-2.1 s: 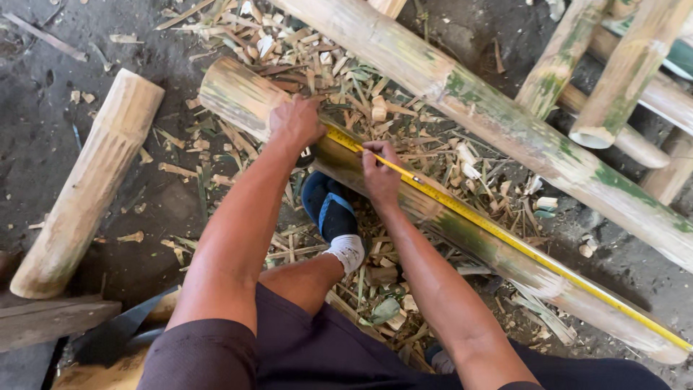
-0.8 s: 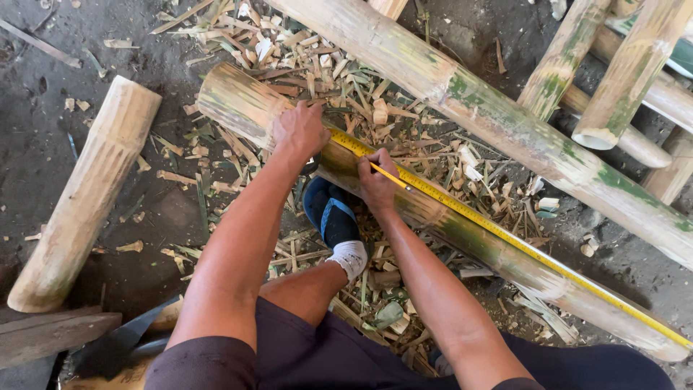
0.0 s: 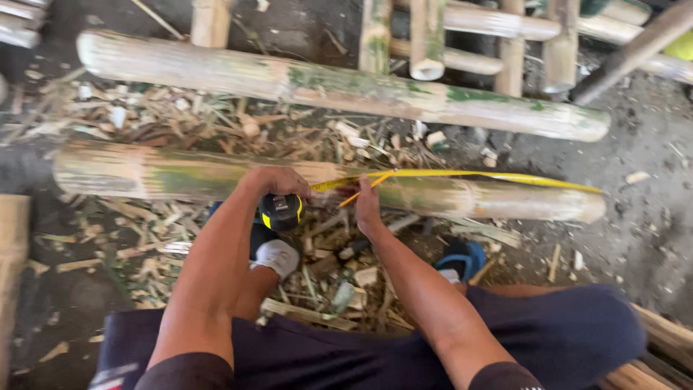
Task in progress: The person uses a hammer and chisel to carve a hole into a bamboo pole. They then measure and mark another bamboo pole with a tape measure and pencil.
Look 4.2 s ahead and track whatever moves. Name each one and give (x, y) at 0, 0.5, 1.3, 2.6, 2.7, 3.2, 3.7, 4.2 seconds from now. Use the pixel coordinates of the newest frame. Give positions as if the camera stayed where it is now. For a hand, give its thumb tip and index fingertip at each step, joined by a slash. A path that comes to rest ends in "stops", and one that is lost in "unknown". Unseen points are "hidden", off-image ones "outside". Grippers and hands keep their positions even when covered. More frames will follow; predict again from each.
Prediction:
long green-tan bamboo pole: (325, 186) (325, 186) (325, 186) (325, 186) (325, 186) (325, 186) (325, 186) (333, 222)
black and yellow tape measure: (281, 211) (371, 216) (430, 188) (427, 182) (426, 185) (415, 214) (178, 256) (120, 321)
yellow pencil: (365, 190) (397, 207) (464, 173) (456, 172) (459, 171) (393, 141) (312, 187) (270, 222)
left hand: (308, 196)/(310, 196) (359, 198)/(350, 205) (382, 172)/(373, 164) (379, 174)/(365, 167) (381, 174)/(365, 165) (370, 164)/(358, 158) (216, 182)/(202, 178) (166, 276)/(158, 262)
right hand: (367, 172)/(354, 176) (414, 183)/(407, 186) (443, 175)/(441, 186) (438, 177)/(437, 187) (439, 174)/(438, 182) (373, 151)/(371, 157) (305, 175)/(289, 193) (243, 223)/(244, 218)

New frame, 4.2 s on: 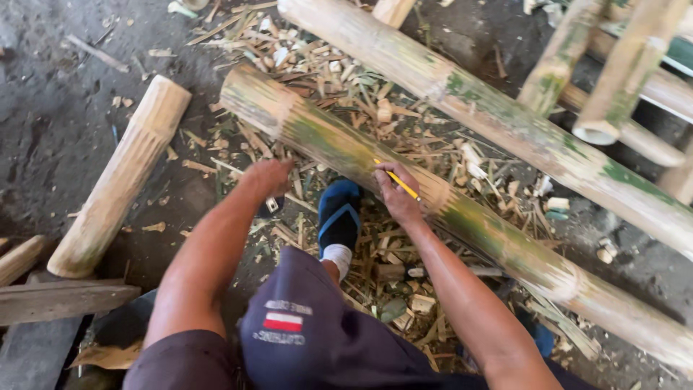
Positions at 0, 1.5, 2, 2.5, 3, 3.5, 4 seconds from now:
long green-tan bamboo pole: (455, 214) (616, 294) (585, 274) (568, 274) (570, 276) (596, 266) (596, 266)
black and yellow tape measure: (271, 203) (394, 206) stops
yellow pencil: (401, 183) (558, 255) (533, 241) (517, 226) (510, 225) (451, 174) (270, 167)
left hand: (287, 183)/(285, 167) (485, 227)/(539, 211) (450, 197)/(481, 158) (439, 206)/(466, 169) (441, 209)/(467, 170) (408, 176)/(414, 153) (163, 196)/(132, 159)
right hand: (378, 172)/(379, 168) (537, 266)/(566, 242) (520, 225)/(522, 216) (497, 209)/(501, 212) (493, 210)/(497, 215) (441, 165)/(430, 186) (256, 166)/(255, 191)

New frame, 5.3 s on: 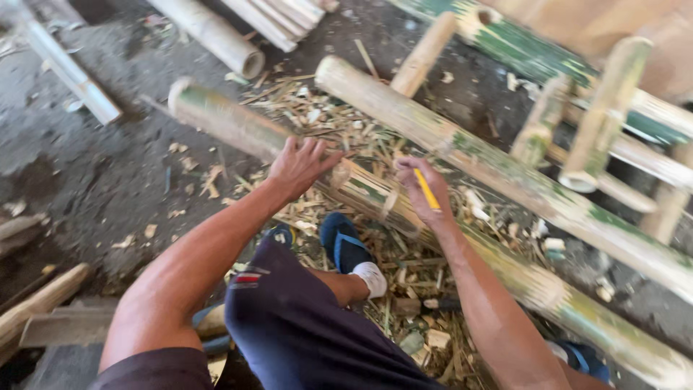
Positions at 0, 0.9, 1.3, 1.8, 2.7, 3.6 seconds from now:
yellow pencil: (426, 190) (537, 232) (496, 260) (491, 264) (490, 269) (505, 294)
short pale bamboo tube: (276, 141) (626, 155) (674, 233) (663, 236) (665, 243) (664, 234)
left hand: (315, 170)/(339, 151) outside (685, 283)/outside (676, 283)/outside (675, 289)/outside (670, 282)/outside
right hand: (411, 167)/(400, 159) (511, 228)/(545, 206) (496, 244)/(514, 232) (495, 248)/(509, 238) (499, 255)/(506, 246) (505, 276)/(512, 270)

